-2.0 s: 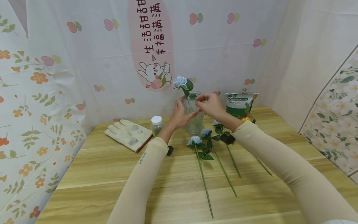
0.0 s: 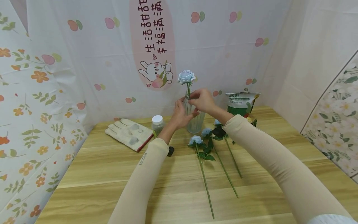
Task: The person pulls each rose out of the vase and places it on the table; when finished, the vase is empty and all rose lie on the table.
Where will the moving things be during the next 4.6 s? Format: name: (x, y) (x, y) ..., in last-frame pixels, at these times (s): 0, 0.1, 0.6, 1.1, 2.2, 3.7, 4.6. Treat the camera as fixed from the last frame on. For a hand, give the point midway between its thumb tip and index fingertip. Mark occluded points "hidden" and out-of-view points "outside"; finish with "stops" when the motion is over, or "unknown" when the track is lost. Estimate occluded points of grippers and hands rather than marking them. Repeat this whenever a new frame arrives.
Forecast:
light blue rose with green stem: (189, 90) (189, 89) (188, 88) (194, 76) (234, 68) (250, 91) (262, 103)
right hand: (190, 99) (190, 98) (191, 93) (196, 82) (236, 81) (252, 98) (274, 110)

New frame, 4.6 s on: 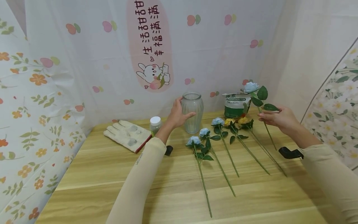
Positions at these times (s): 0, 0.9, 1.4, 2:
light blue rose with green stem: (257, 103) (266, 125) (268, 129) (267, 129)
right hand: (269, 109) (278, 132) (272, 137) (276, 134)

